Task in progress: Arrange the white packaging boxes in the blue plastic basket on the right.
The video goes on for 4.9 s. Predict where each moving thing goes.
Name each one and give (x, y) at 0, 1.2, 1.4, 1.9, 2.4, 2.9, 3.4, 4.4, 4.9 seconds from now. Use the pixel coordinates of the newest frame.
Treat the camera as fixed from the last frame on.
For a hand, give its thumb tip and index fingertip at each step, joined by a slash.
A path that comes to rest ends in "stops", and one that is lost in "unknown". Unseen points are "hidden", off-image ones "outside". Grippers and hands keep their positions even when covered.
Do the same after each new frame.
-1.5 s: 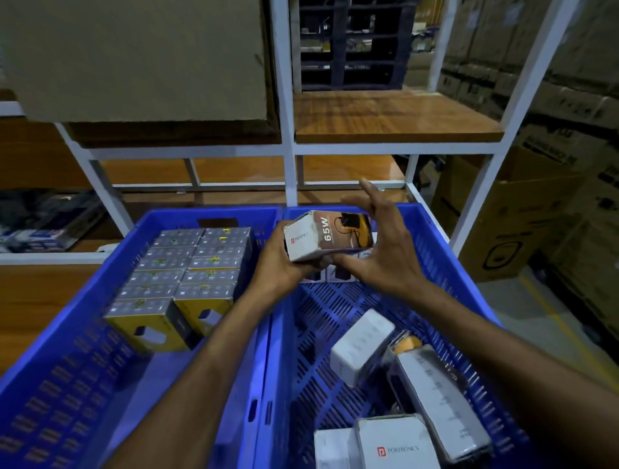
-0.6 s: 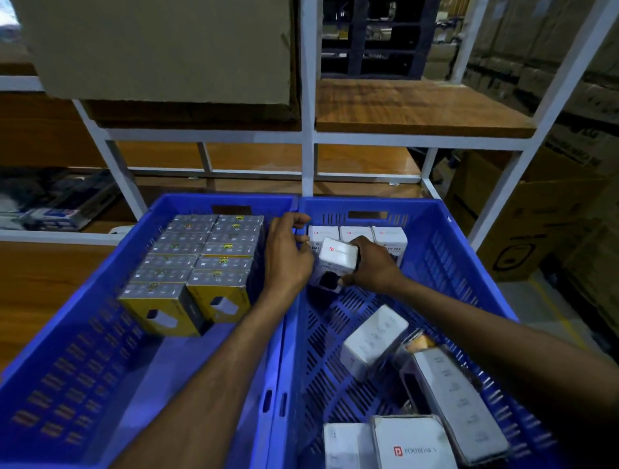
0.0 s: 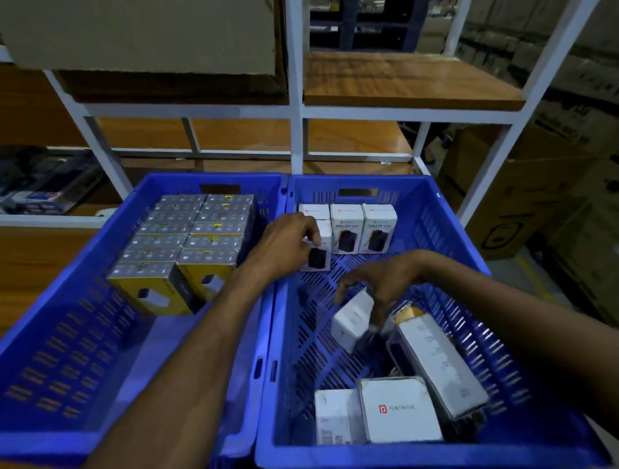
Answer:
white Portronics box: (356, 320) (352, 208) (351, 199) (363, 212) (361, 226) (384, 210) (365, 247) (373, 246) (349, 245)
left hand: (299, 245)/(315, 246) (308, 211)/(314, 198) (305, 214)/(310, 196) (327, 219)/(325, 193) (331, 224)/(339, 205) (304, 220)/(315, 202) (308, 223)/(317, 207) (314, 227)/(319, 213) (316, 228)/(321, 213)
right hand: (371, 325)/(342, 302) (368, 232)/(361, 181) (371, 237)/(362, 190) (373, 204)/(364, 196) (349, 214)/(363, 198) (374, 210)/(372, 196) (374, 251)/(372, 229) (391, 260)/(398, 225) (351, 258)/(361, 254)

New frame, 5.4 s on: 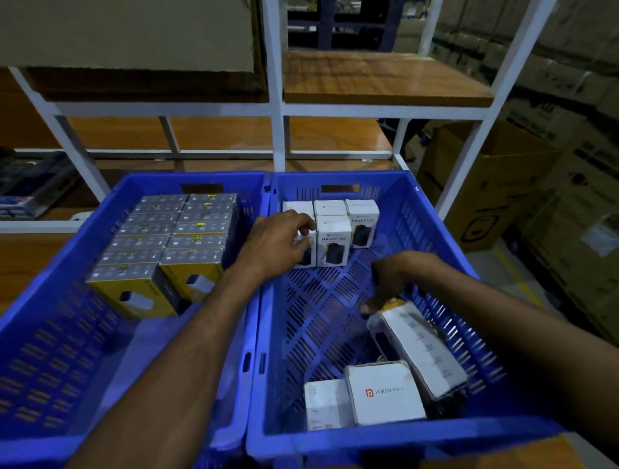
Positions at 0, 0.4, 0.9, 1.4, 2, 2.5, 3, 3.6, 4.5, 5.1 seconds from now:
white Portronics box: (389, 306) (377, 277) (349, 222) (342, 218) (346, 209) (349, 189) (345, 201) (359, 207) (366, 235) (366, 239)
left hand: (311, 237)/(313, 227) (313, 237)/(318, 232) (328, 227)/(320, 234) (328, 228)/(318, 219) (327, 223)/(314, 196) (310, 222)/(296, 175) (311, 197)/(310, 195) (300, 230)/(301, 186) (312, 234)/(319, 215) (318, 249)/(327, 236)
right hand: (367, 311)/(381, 288) (356, 262)/(363, 246) (367, 185)/(354, 206) (343, 219)/(347, 200) (350, 238)/(362, 185) (376, 208)/(365, 183) (350, 241)/(354, 181) (379, 226)/(362, 198) (369, 250)/(388, 221) (366, 257)/(387, 271)

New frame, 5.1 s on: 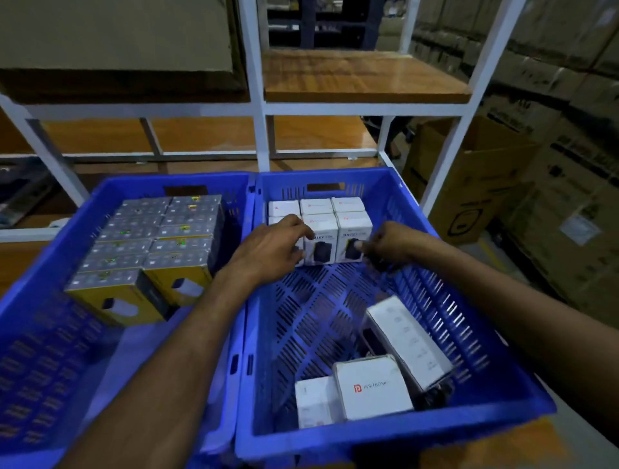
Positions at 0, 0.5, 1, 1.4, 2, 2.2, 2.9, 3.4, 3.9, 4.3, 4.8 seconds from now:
white Portronics box: (406, 343) (375, 278) (349, 217) (337, 228) (355, 205) (362, 198) (297, 250) (280, 256) (286, 275) stops
white Portronics box: (372, 387) (372, 387) (372, 387) (372, 387) (372, 387) (372, 387) (372, 387) (372, 387) (372, 387) (372, 388) (360, 368)
left hand: (304, 249)/(313, 235) (315, 246)/(311, 254) (334, 229)/(329, 214) (328, 252)/(325, 207) (284, 214)/(276, 193) (281, 212)/(273, 193) (264, 209)/(255, 196) (265, 208)/(257, 197) (314, 230)/(315, 225) (335, 297)/(335, 293) (326, 297)/(332, 296)
right hand: (352, 255)/(374, 267) (368, 248)/(370, 229) (369, 197)/(365, 198) (353, 237)/(344, 195) (363, 236)/(376, 192) (366, 234)/(380, 193) (308, 262)/(324, 245) (293, 277)/(312, 268) (337, 307)/(336, 305) (377, 383)/(330, 354) (344, 328)/(324, 321)

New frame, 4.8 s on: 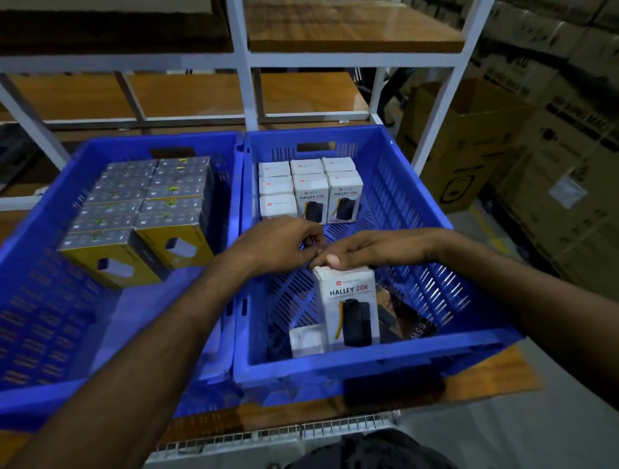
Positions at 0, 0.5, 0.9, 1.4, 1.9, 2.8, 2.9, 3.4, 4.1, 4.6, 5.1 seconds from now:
white Portronics box: (348, 306) (337, 209) (339, 176) (311, 170) (329, 194) (309, 209) (315, 214) stops
white Portronics box: (402, 319) (402, 319) (402, 319) (402, 319) (402, 319) (402, 319) (402, 319) (393, 318) (344, 205) (339, 178) (337, 188)
left hand: (317, 249)/(322, 248) (292, 197)/(298, 190) (267, 191)/(280, 176) (267, 188)/(276, 173) (261, 184)/(270, 170) (273, 181)/(277, 174) (284, 184)/(287, 177) (314, 220)/(313, 220) (310, 198)/(313, 189) (324, 201)/(310, 172) (318, 189)/(319, 192)
right hand: (333, 273)/(315, 270) (345, 223)/(343, 179) (357, 194)/(357, 154) (326, 207)/(340, 117) (362, 220)/(339, 192) (322, 238)/(336, 221) (325, 238)/(340, 223) (377, 317)/(370, 298) (352, 189)/(349, 183) (353, 168)/(337, 182) (346, 180)/(343, 149)

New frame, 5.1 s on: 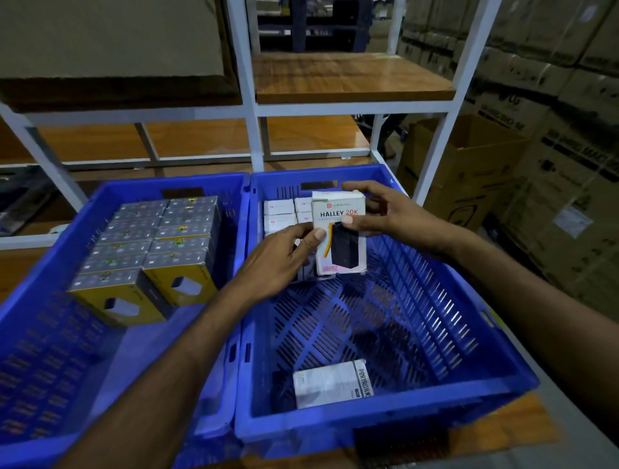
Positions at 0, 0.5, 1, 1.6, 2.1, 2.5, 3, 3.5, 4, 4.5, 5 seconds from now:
white Portronics box: (339, 232) (353, 211) (377, 226) (353, 252) (353, 250) (354, 250) (350, 255) stops
white Portronics box: (333, 384) (333, 384) (333, 384) (333, 384) (333, 384) (333, 384) (333, 384) (324, 352) (325, 273) (322, 244) (317, 237)
left hand: (321, 231)/(322, 232) (297, 231)/(299, 211) (289, 228)/(293, 210) (287, 226)/(292, 209) (293, 229)/(294, 211) (297, 231)/(297, 212) (309, 284)/(313, 275) (306, 277)/(305, 276) (319, 271)/(308, 239) (304, 242)/(297, 255) (257, 236)/(265, 225)
right hand: (348, 222)/(344, 191) (360, 236)/(368, 189) (388, 248)/(398, 208) (366, 248)/(374, 223) (359, 261)/(370, 232) (357, 258)/(375, 227) (333, 387)/(303, 345) (334, 367)/(310, 321) (329, 247)/(332, 263) (334, 229)/(328, 217) (338, 263)/(323, 226)

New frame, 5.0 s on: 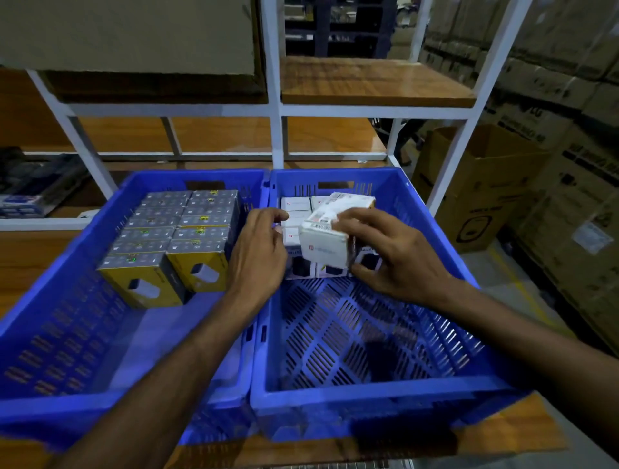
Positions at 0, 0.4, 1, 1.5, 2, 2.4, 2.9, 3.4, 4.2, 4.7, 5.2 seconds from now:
white Portronics box: (335, 229) (322, 245) (315, 271) (301, 274) stops
left hand: (276, 227)/(284, 217) (274, 228)/(283, 217) (263, 231)/(274, 217) (264, 229)/(273, 216) (264, 229)/(274, 216) (263, 229)/(272, 217) (262, 230)/(272, 218) (265, 342)/(247, 293) (262, 348)/(241, 302) (263, 355)/(239, 310) (243, 412)/(245, 355)
right hand: (353, 256)/(340, 220) (329, 265)/(339, 203) (324, 272)/(330, 245) (304, 288)/(327, 288) (307, 292)/(325, 294) (304, 294)/(325, 295) (312, 310)/(327, 304) (282, 409)/(267, 324) (284, 411)/(282, 357) (273, 420)/(284, 355) (268, 432)/(271, 369)

